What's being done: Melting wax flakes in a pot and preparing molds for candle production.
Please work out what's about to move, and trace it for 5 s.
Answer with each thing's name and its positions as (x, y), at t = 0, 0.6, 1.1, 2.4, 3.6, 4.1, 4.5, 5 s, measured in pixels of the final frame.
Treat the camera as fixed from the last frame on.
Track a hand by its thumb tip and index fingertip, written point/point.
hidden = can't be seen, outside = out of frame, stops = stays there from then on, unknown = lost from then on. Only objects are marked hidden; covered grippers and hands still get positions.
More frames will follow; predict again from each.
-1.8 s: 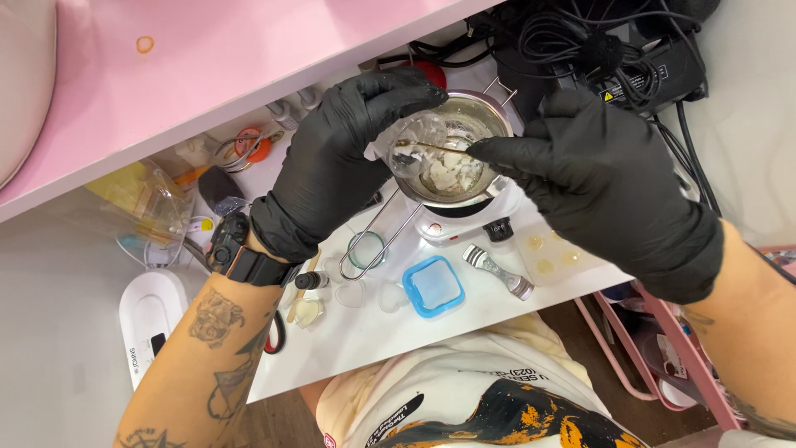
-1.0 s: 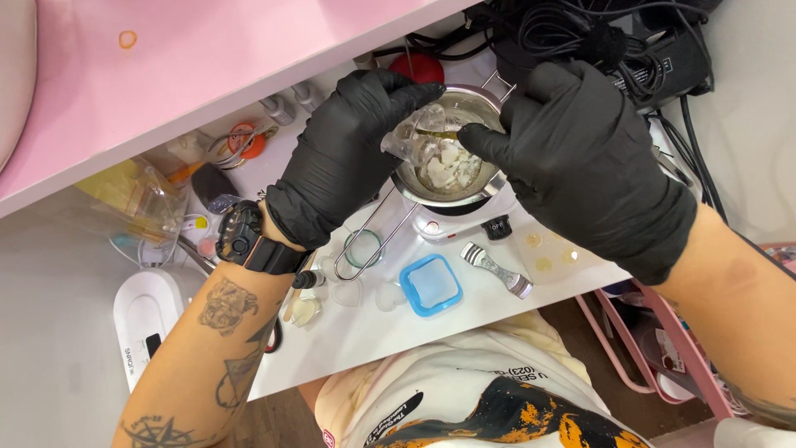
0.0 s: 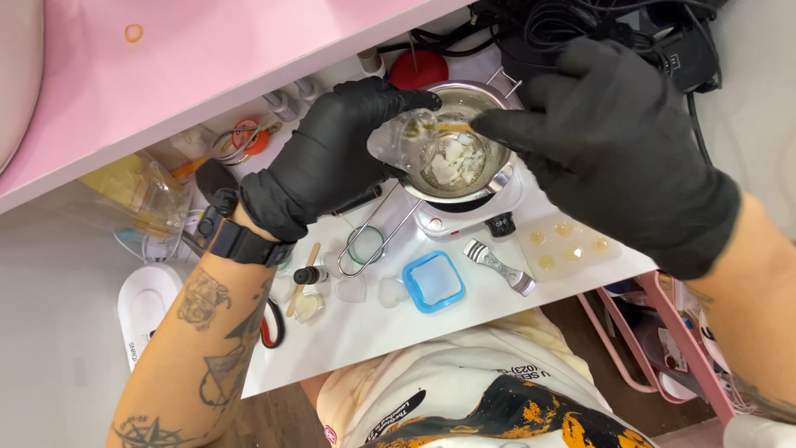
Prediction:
small clear plastic cup: (403, 139) (371, 129) (288, 180) hidden hidden hidden hidden hidden
long gold spoon: (458, 126) (509, 129) (545, 142) (512, 155) (561, 151) (569, 155) (558, 155) (491, 133)
left hand: (411, 169)/(429, 101) (388, 161)/(387, 92) (320, 209)/(296, 162) (448, 136)/(444, 109) (438, 126)/(441, 112) (441, 121)/(448, 103) (442, 111)/(446, 114) (409, 91)/(422, 81)
right hand: (516, 140)/(479, 118) (567, 151)/(541, 129) (551, 152)/(548, 130) (540, 167)/(540, 141) (601, 172)/(618, 163) (616, 178)/(628, 179) (608, 177)/(617, 174) (534, 149)/(528, 138)

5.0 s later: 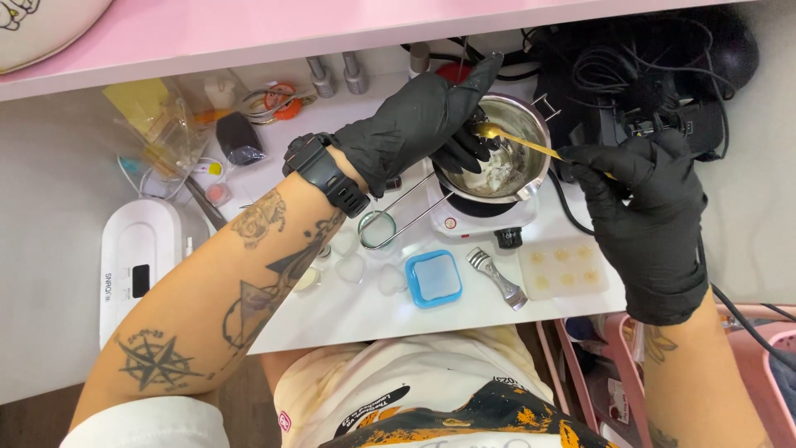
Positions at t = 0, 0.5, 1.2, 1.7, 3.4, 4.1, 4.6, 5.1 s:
long gold spoon: (542, 149) (540, 152) (549, 162) (555, 152) (502, 187) (502, 187) hidden hidden
left hand: (479, 93)/(482, 89) (480, 85)/(477, 90) (490, 69)/(472, 113) (334, 143)/(344, 107) (338, 148)/(336, 138) (335, 155)/(331, 143) (334, 153)/(327, 141) (341, 147)/(340, 138)

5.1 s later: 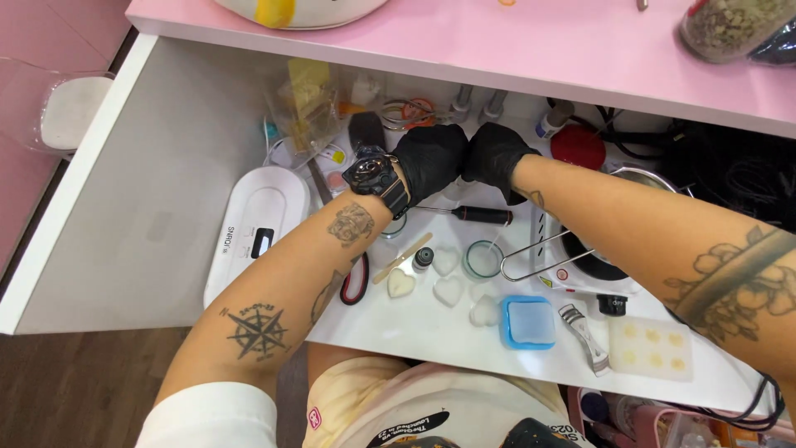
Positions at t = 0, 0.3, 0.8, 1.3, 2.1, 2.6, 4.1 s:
small clear plastic cup: (455, 187) hidden hidden hidden hidden (462, 171) (445, 165)
metal wick centering bar: (583, 337) (583, 337) (583, 337) (583, 337) (583, 337) (583, 337) (603, 336)
left hand: (461, 170)/(460, 160) (463, 172)/(456, 158) (461, 202)/(461, 142) (450, 194)/(445, 170) (449, 191)/(445, 166) (448, 185)/(438, 164) (504, 279)/(508, 234)
right hand: (467, 175)/(477, 164) (461, 179)/(471, 167) (464, 178)/(472, 170) (462, 179)/(473, 167) (453, 175)/(464, 169) (470, 164)/(486, 160) (624, 352)/(627, 331)

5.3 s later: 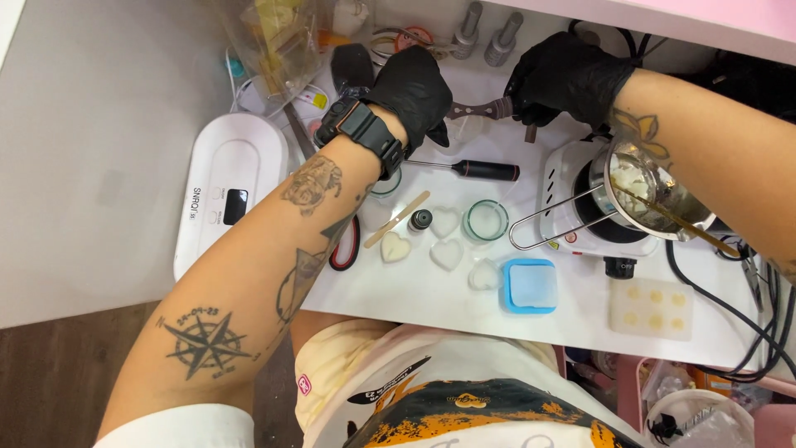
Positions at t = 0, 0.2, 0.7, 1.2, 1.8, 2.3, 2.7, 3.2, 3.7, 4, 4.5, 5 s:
metal wick centering bar: (476, 109) (483, 109) (477, 115) (475, 119) (471, 119) (467, 119) (455, 124) (454, 123) (456, 126) (465, 126) (471, 120) (471, 120)
left hand: (447, 107)/(431, 95) (447, 123)/(429, 103) (432, 137)/(422, 113) (433, 116)/(425, 109) (425, 112)/(419, 102) (439, 112)/(419, 99) (440, 119)/(424, 123) (431, 138)/(424, 120) (439, 109)/(428, 106) (440, 117)/(425, 108) (430, 79)/(414, 68) (480, 186)/(513, 81)
right hand: (538, 137)/(535, 128) (535, 160)/(531, 149) (531, 172)/(527, 161) (530, 180)/(526, 167) (497, 102)/(493, 86) (485, 100)/(481, 83) (471, 116)/(477, 111) (475, 121)/(471, 110) (470, 133)/(483, 122) (487, 121)/(496, 116) unknown

